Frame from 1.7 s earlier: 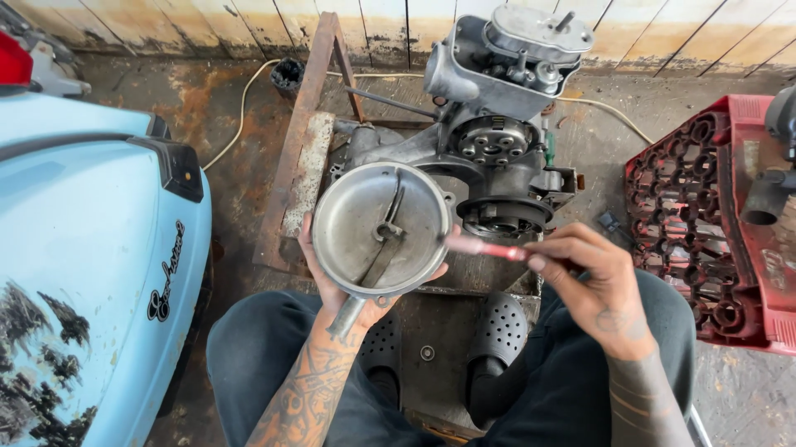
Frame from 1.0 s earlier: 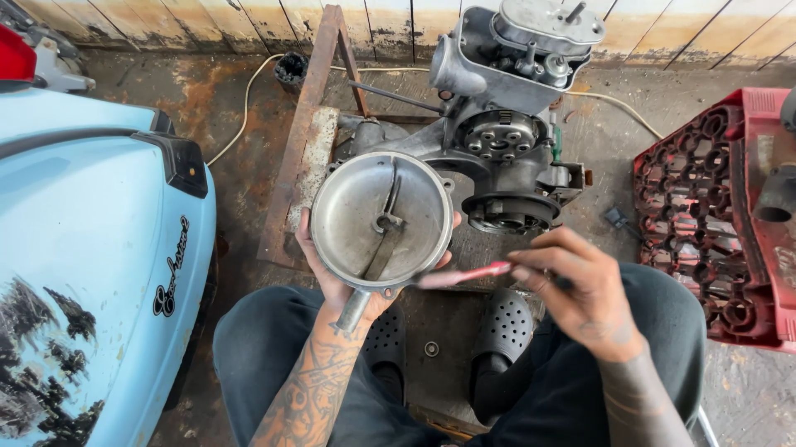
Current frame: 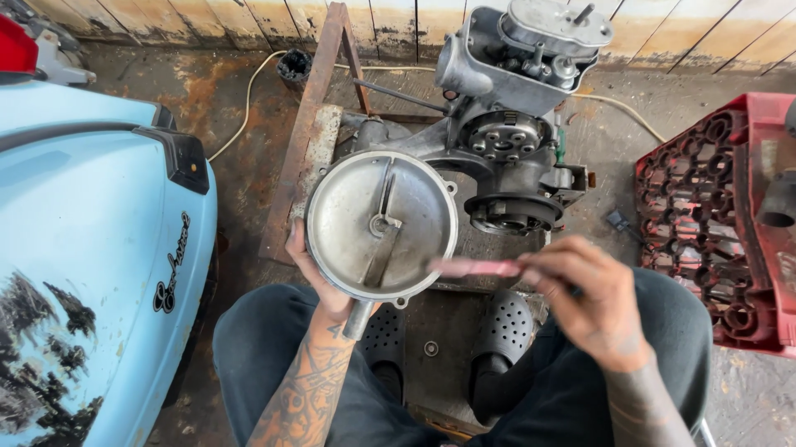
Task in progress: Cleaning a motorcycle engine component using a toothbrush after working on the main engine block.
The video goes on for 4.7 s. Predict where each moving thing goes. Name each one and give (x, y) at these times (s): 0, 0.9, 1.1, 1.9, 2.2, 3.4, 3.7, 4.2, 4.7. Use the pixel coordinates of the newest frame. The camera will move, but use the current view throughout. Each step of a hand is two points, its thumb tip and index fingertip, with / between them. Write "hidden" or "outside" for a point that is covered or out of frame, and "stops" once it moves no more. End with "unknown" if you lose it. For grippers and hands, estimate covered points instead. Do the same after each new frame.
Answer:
round silver metal clutch cover: (381, 226) (379, 235) (384, 235) (411, 263) (419, 281) (440, 290) (427, 283) (419, 282) (450, 288)
red toothbrush: (498, 268) (515, 253) (516, 239) (512, 237) (514, 242) (513, 251) (517, 246) (524, 247) (487, 276)
left hand: (408, 272)/(301, 229) (303, 220)/(368, 185) (295, 223)/(346, 200) (327, 260)/(368, 262) (351, 272)/(414, 271) (403, 290)/(460, 229) (363, 293)/(446, 218) (357, 299)/(409, 250) (412, 288)/(477, 231)
right hand: (526, 279)/(522, 263) (541, 256)/(534, 250) (545, 247)/(540, 241) (533, 253)/(525, 245) (541, 257)/(534, 249) (539, 257)/(534, 246) (542, 256)/(537, 245) (550, 256)/(544, 247) (517, 289)/(513, 268)

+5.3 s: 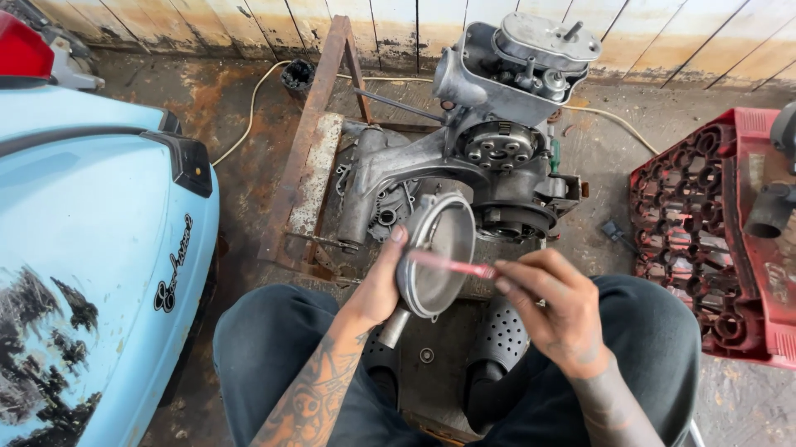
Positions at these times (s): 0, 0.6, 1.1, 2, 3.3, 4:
round silver metal clutch cover: (437, 256) (377, 213) (362, 216) (350, 217) (386, 215) (406, 230)
red toothbrush: (470, 268) (456, 277) (473, 238) (484, 239) stops
left hand: (397, 233)/(428, 210) (315, 210)/(352, 184) (300, 217)/(349, 190) (291, 222)/(336, 193) (318, 207)/(353, 182) (339, 212)/(390, 182)
right hand: (500, 284)/(498, 264) (485, 290)/(480, 272) (496, 254)/(497, 241) (508, 257)/(506, 246) (508, 261)/(505, 250) (512, 258)/(510, 243)

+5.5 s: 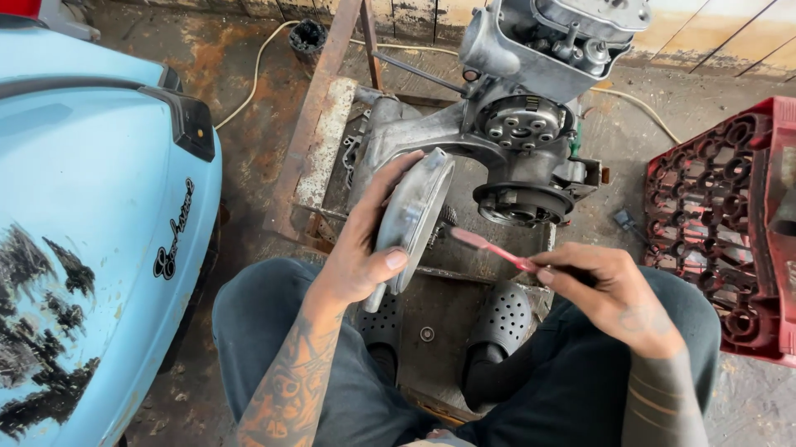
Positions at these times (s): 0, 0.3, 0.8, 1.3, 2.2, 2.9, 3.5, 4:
round silver metal clutch cover: (414, 221) (430, 224) (428, 217) (410, 210) (390, 247) (361, 251) (483, 291) (507, 302)
red toothbrush: (507, 256) (501, 249) (482, 229) (547, 214) (465, 299) (534, 292) stops
left hand: (406, 259)/(422, 156) (436, 269)/(438, 164) (402, 229)/(433, 153) (385, 219)/(395, 164) (323, 226)/(373, 211) (302, 234)/(337, 219) (504, 330)/(481, 249) (510, 319)/(514, 259)
right hand: (547, 279)/(532, 265) (528, 273)/(519, 256) (505, 269)/(493, 235) (580, 247)/(576, 230) (493, 305)/(485, 295) (538, 296)/(543, 297) (527, 292)/(489, 268) (523, 316)/(518, 289)

